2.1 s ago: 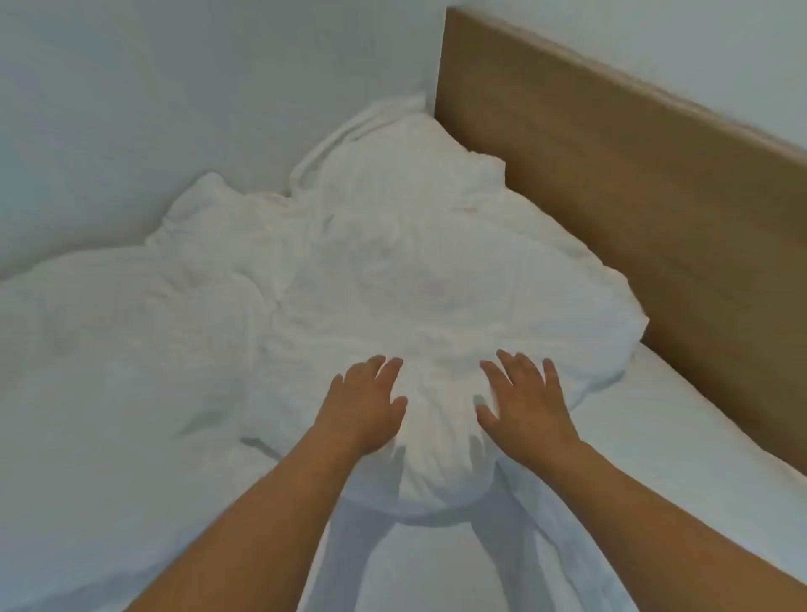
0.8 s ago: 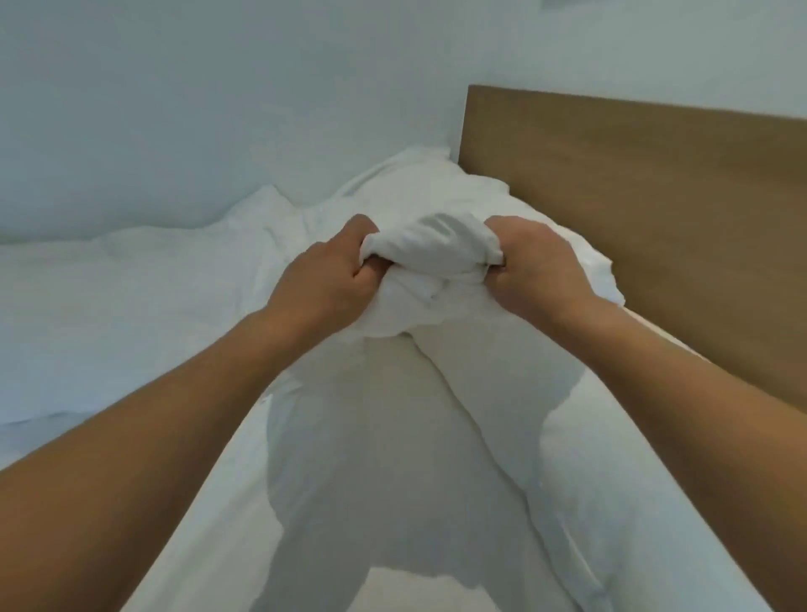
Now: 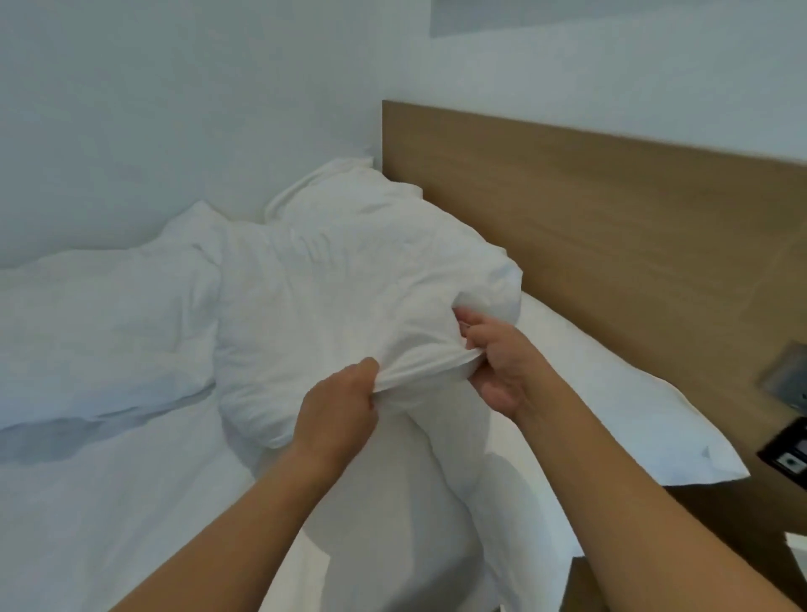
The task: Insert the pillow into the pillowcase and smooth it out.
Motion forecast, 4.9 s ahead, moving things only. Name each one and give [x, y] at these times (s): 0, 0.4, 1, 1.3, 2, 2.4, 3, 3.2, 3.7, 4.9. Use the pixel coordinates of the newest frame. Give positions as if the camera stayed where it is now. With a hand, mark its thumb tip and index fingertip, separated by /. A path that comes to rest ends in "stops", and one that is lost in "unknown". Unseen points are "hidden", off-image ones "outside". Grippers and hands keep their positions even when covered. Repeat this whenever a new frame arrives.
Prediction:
white duvet: [277, 309] [272, 339] [257, 320] [268, 327] [328, 334] [318, 333] [291, 322] [280, 305] [250, 396] [362, 292]
left hand: [351, 394]/[364, 388] [332, 447]/[355, 437] [363, 400]/[368, 408] [412, 440]/[399, 422] [467, 451]/[466, 393] [381, 456]/[377, 426] [324, 396]/[315, 358] [309, 345]/[307, 337] [301, 587]/[304, 562] [443, 293]/[439, 292]
right hand: [465, 357]/[436, 318] [452, 405]/[440, 411] [529, 304]/[526, 290] [474, 360]/[523, 379] [590, 381]/[576, 376] [435, 442]/[444, 449] [491, 327]/[512, 322] [464, 322]/[480, 324] [409, 484]/[427, 542] [529, 286]/[541, 287]

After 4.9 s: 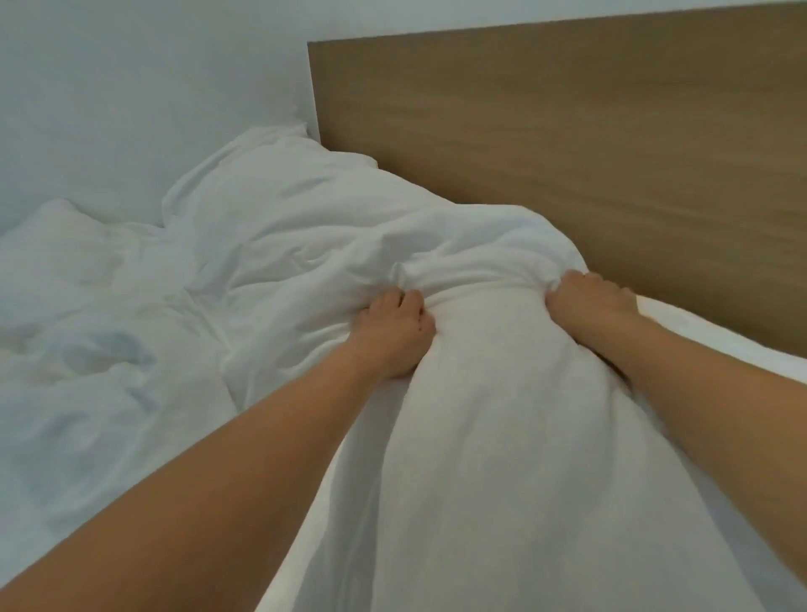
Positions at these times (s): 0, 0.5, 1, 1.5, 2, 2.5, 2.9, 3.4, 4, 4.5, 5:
white duvet: [290, 328] [63, 549] outside outside outside hidden hidden outside hidden outside outside
left hand: [424, 315]/[417, 311] outside/[199, 518] outside unknown
right hand: [557, 290]/[572, 288] outside/[368, 476] outside outside outside unknown

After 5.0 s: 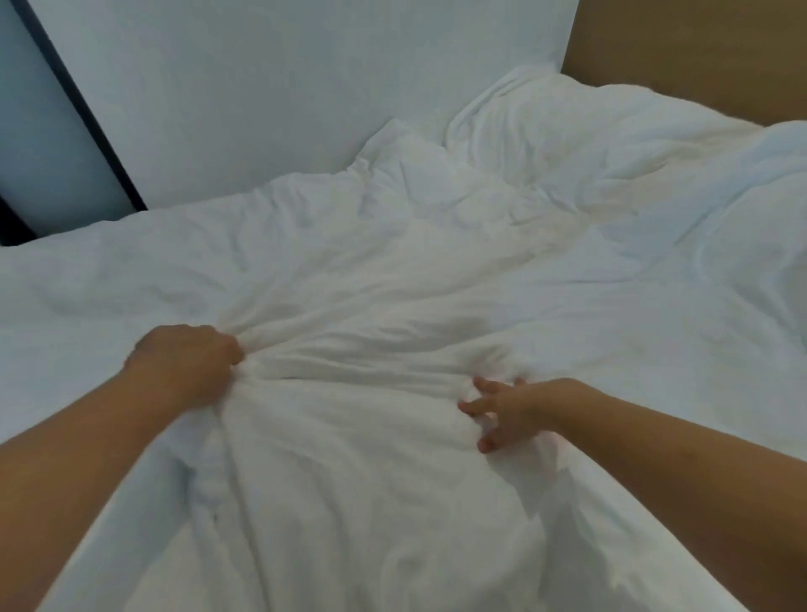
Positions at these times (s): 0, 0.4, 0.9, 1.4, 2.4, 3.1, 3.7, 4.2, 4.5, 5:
white duvet: [403, 334] [427, 307] [508, 266] [518, 260] [567, 236] [498, 229] [475, 249] [410, 229] [395, 229] [384, 237]
left hand: [231, 367]/[244, 358] [393, 306]/[396, 295] [495, 243]/[482, 253] [485, 262]/[470, 247] [576, 195]/[562, 179] [504, 199]/[476, 187] [472, 258]/[461, 243] [390, 189]/[374, 178] [355, 186]/[351, 192] [371, 221]/[358, 214]
right hand: [475, 442]/[458, 399] [491, 322]/[506, 311] [545, 306]/[555, 287] [552, 285]/[545, 283] [597, 274]/[597, 252] [521, 270]/[538, 244] [522, 250]/[525, 252] [428, 239]/[434, 223] [432, 238]/[432, 222] [422, 219]/[426, 226]

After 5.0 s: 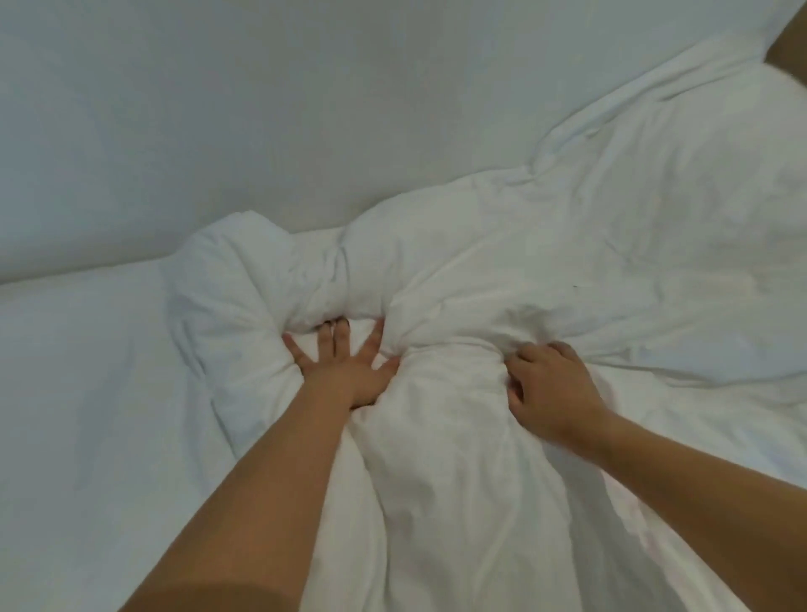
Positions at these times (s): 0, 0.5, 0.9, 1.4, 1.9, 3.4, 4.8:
white duvet: [429, 391] [347, 388] [325, 378] [342, 473] outside outside hidden
left hand: [406, 355]/[381, 320] [304, 269]/[278, 261] [255, 257]/[232, 213] [315, 452]/[302, 402] outside unknown
right hand: [517, 380]/[514, 375] [385, 377]/[415, 333] [392, 372]/[414, 328] [394, 367]/[404, 340] outside outside unknown

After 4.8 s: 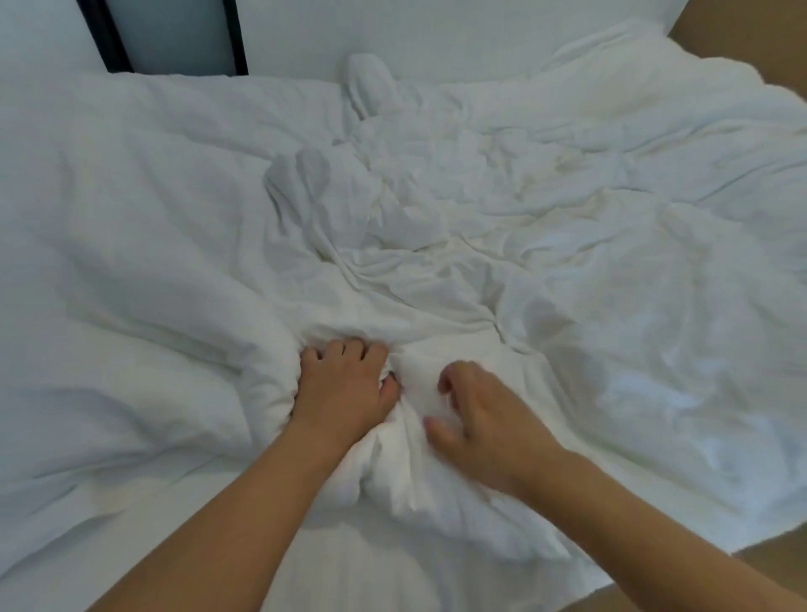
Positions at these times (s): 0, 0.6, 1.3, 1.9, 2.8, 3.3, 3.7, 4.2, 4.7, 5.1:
white duvet: [403, 278] [358, 293] [301, 300] [252, 320] [69, 366] [204, 307] [131, 249] [184, 196] [155, 174] [173, 200]
left hand: [389, 388]/[369, 380] [300, 450]/[289, 387] [233, 511]/[233, 503] [147, 567]/[170, 539] outside [78, 332]/[90, 332] [54, 283]/[44, 295] [72, 115]/[34, 120] [22, 16]/[6, 20] [95, 145]/[73, 128]
right hand: [428, 415]/[443, 382] [464, 433]/[455, 394] [426, 451]/[430, 402] [404, 437]/[426, 398] outside/[51, 611] [226, 319]/[245, 283] [162, 184]/[183, 161] [169, 148]/[217, 135] [151, 39]/[174, 63] [177, 150]/[202, 150]

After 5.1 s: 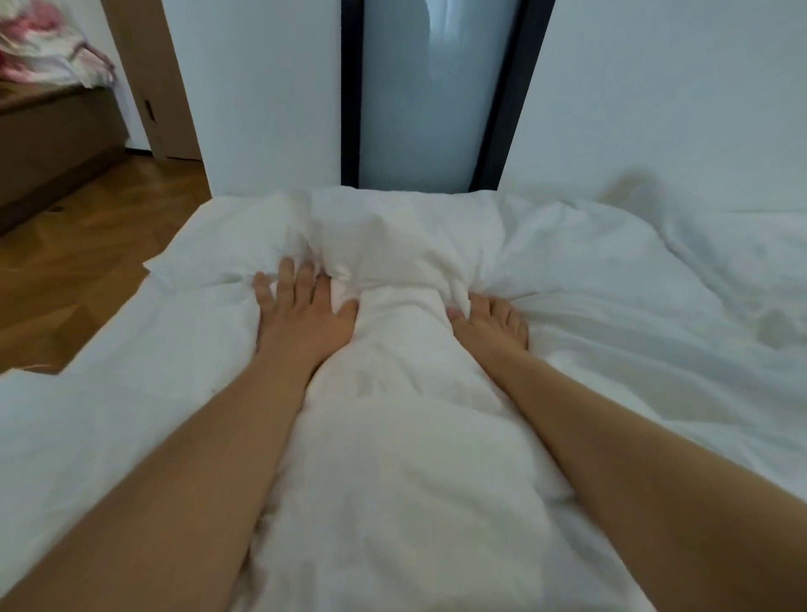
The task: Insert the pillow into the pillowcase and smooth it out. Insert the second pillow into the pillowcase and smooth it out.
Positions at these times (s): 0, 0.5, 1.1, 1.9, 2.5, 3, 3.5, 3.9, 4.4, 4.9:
white duvet: [429, 379] outside hidden hidden hidden outside outside outside outside outside
left hand: [351, 297]/[321, 265] outside/[330, 495] unknown
right hand: [453, 307]/[471, 301] outside unknown

